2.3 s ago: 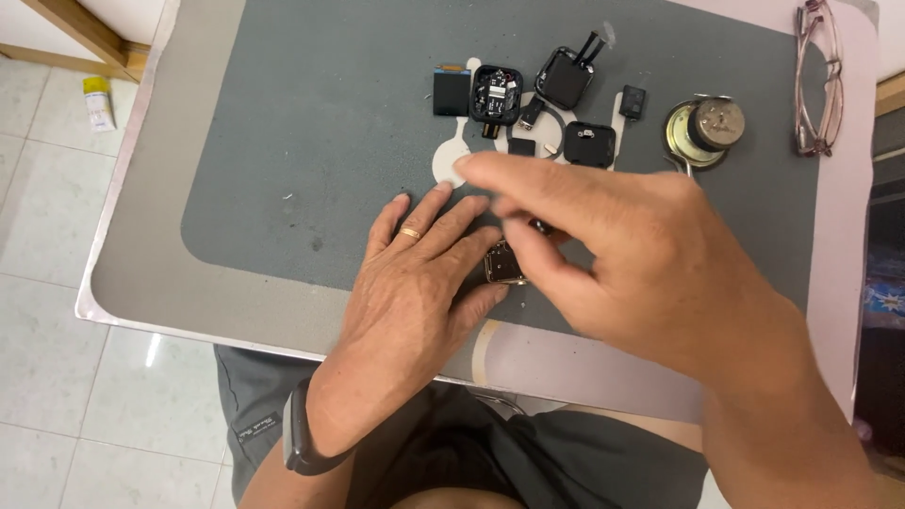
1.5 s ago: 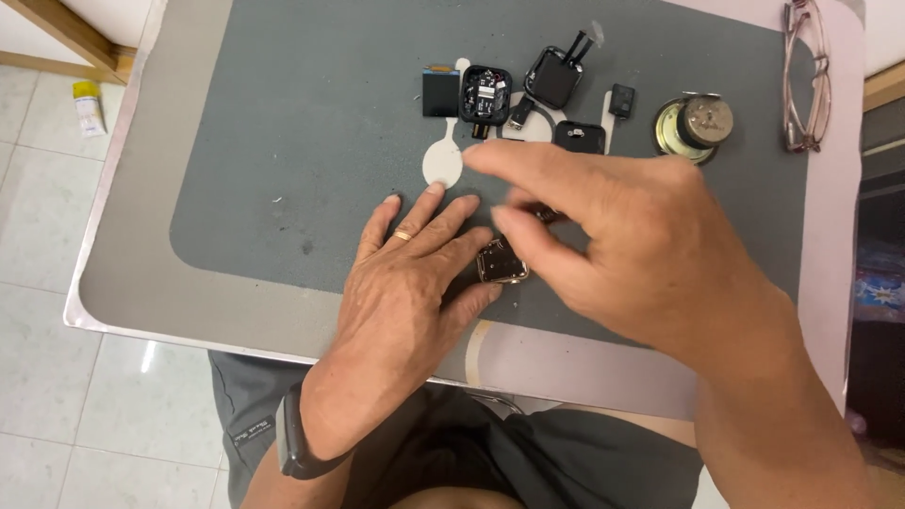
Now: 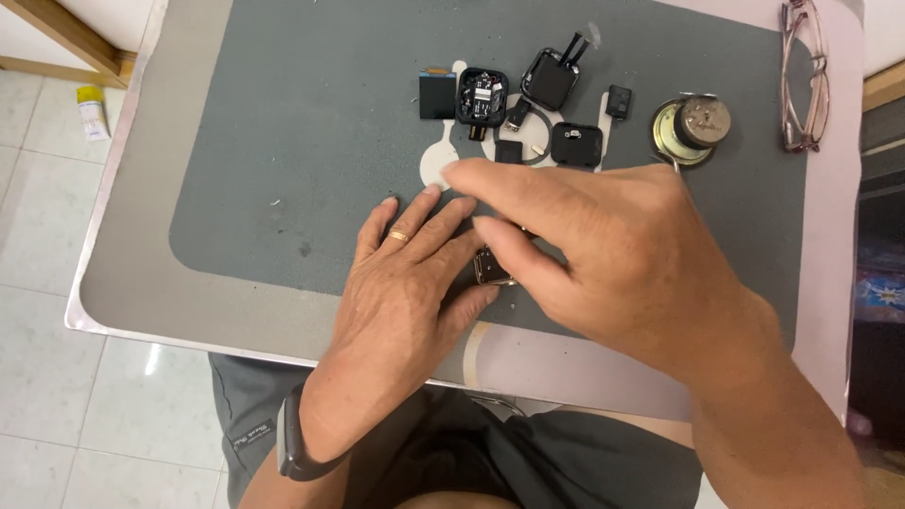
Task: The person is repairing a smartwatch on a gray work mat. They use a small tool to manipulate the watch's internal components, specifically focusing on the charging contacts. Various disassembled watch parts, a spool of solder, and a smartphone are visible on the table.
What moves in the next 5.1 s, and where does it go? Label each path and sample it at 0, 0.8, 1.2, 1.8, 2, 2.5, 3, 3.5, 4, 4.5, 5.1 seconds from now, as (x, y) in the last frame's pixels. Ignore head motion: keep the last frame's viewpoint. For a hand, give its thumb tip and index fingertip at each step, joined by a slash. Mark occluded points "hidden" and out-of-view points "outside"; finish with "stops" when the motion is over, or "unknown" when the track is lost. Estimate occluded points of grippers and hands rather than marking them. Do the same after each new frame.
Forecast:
left hand: (490, 288)/(487, 226) (491, 288)/(484, 237) (492, 289)/(485, 238) (490, 290)/(489, 231) (493, 288)/(482, 239) (490, 290)/(485, 243) (493, 289)/(484, 236) (495, 286)/(486, 240) (491, 290)/(485, 230) (492, 289)/(484, 240) (492, 288)/(481, 247)
right hand: (499, 198)/(461, 181) (499, 188)/(484, 164) (511, 182)/(472, 171) (493, 180)/(484, 186) (531, 191)/(458, 168) (516, 213)/(440, 192) (509, 192)/(476, 173) (526, 213)/(444, 202) (497, 196)/(480, 179) (539, 201)/(460, 168) (489, 204)/(453, 159)

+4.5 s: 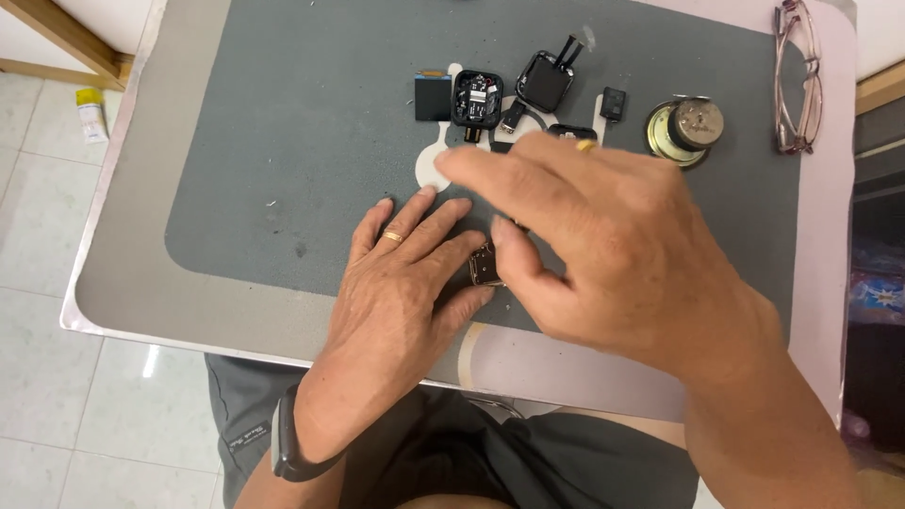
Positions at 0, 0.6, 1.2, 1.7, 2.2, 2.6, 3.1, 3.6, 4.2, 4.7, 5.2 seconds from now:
right hand: (532, 201)/(453, 168) (483, 204)/(446, 159) (477, 221)/(433, 196) (512, 199)/(436, 188) (494, 211)/(446, 192) (499, 194)/(476, 184) (506, 213)/(434, 199) (501, 191)/(472, 184) (493, 198)/(462, 196) (518, 214)/(444, 191) (510, 203)/(462, 196)

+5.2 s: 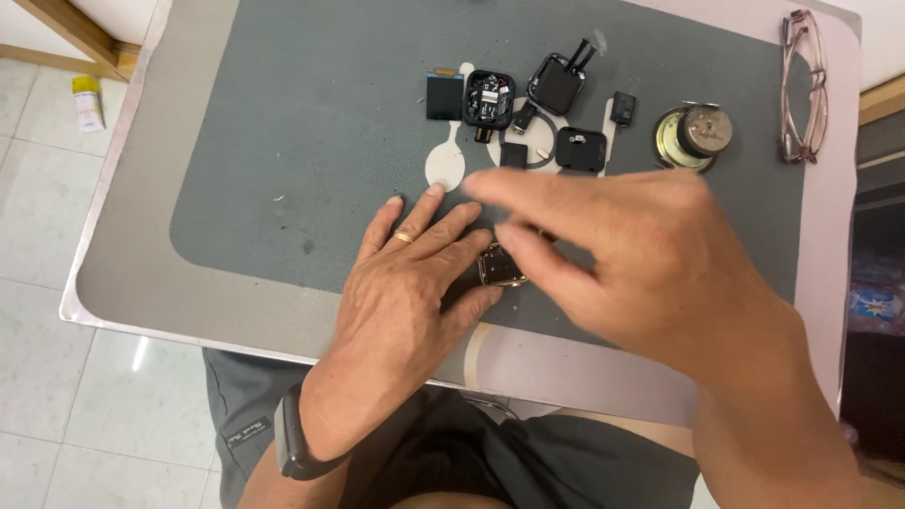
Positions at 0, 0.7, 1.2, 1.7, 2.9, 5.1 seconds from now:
right hand: (526, 204)/(479, 196) (499, 190)/(499, 193) (518, 199)/(475, 165) (516, 214)/(466, 180) (547, 199)/(521, 215) (541, 201)/(478, 180)

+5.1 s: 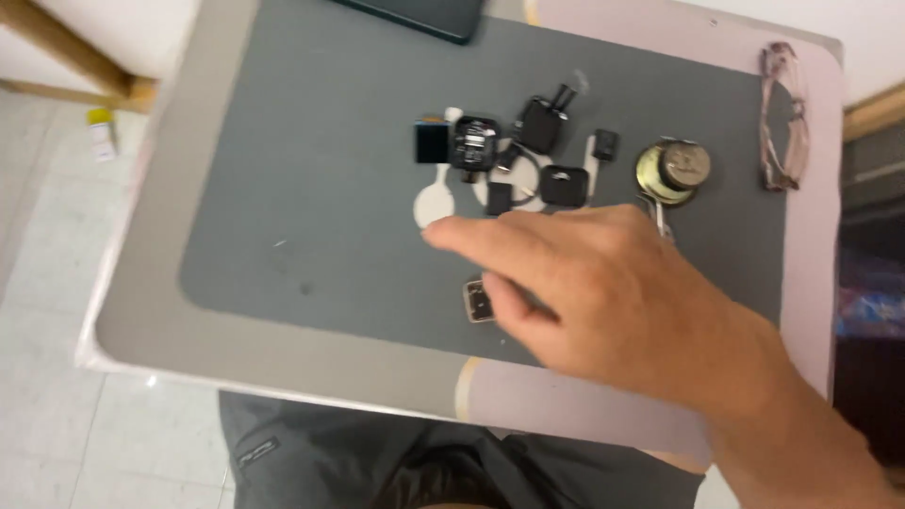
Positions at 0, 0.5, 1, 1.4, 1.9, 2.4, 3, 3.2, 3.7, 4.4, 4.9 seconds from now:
right hand: (504, 250)/(441, 238) (487, 254)/(449, 255) (491, 277)/(427, 253) (482, 290)/(406, 270) (474, 262)/(441, 242) (499, 269)/(437, 239) (490, 266)/(447, 257) (483, 265)/(448, 254) (489, 280)/(426, 270) (477, 288)/(428, 269) (485, 275)/(440, 256)

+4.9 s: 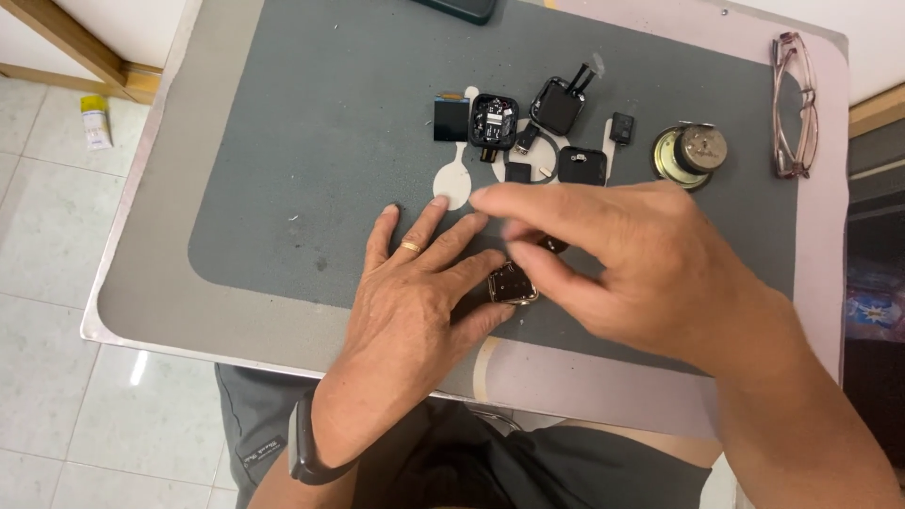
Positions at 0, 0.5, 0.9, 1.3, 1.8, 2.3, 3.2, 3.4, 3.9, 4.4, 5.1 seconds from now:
gold-rimmed smartwatch body: (512, 283) (505, 288) (512, 284) (513, 283) (501, 281) (510, 280) (497, 287) (494, 285) (500, 284) (501, 283) (493, 288)
right hand: (522, 239)/(483, 213) (518, 246)/(475, 224) (530, 224)/(495, 205) (537, 223)/(495, 201) (530, 241)/(484, 213) (525, 232)/(486, 210) (522, 236)/(481, 218) (528, 230)/(470, 206) (504, 226)/(475, 196) (514, 219)/(484, 209) (513, 239)/(478, 233)

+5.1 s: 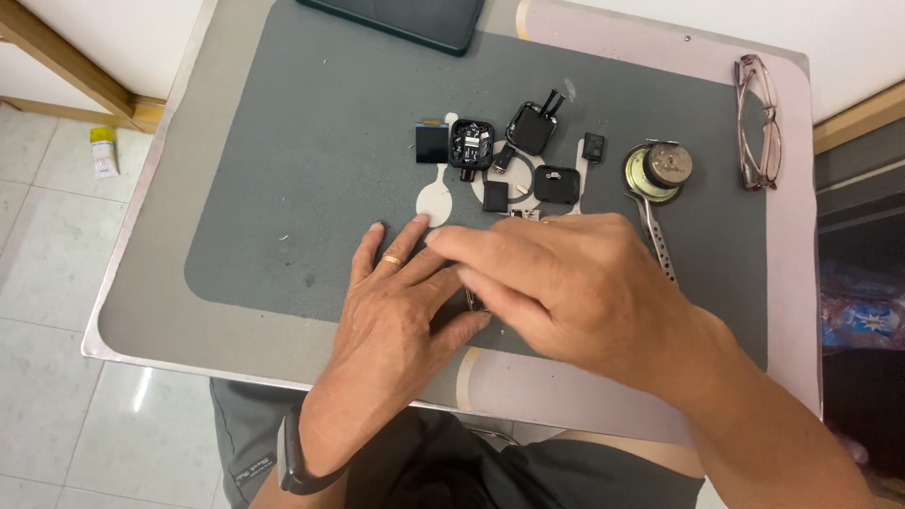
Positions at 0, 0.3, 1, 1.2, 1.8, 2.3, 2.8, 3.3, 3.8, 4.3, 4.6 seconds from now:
right hand: (481, 251)/(446, 246) (488, 245)/(450, 242) (488, 248)/(448, 236) (506, 250)/(440, 234) (482, 230)/(466, 229) (500, 244)/(442, 232) (486, 248)/(445, 245) (494, 245)/(446, 227) (506, 247)/(433, 240) (486, 232)/(459, 228) (493, 243)/(453, 233)

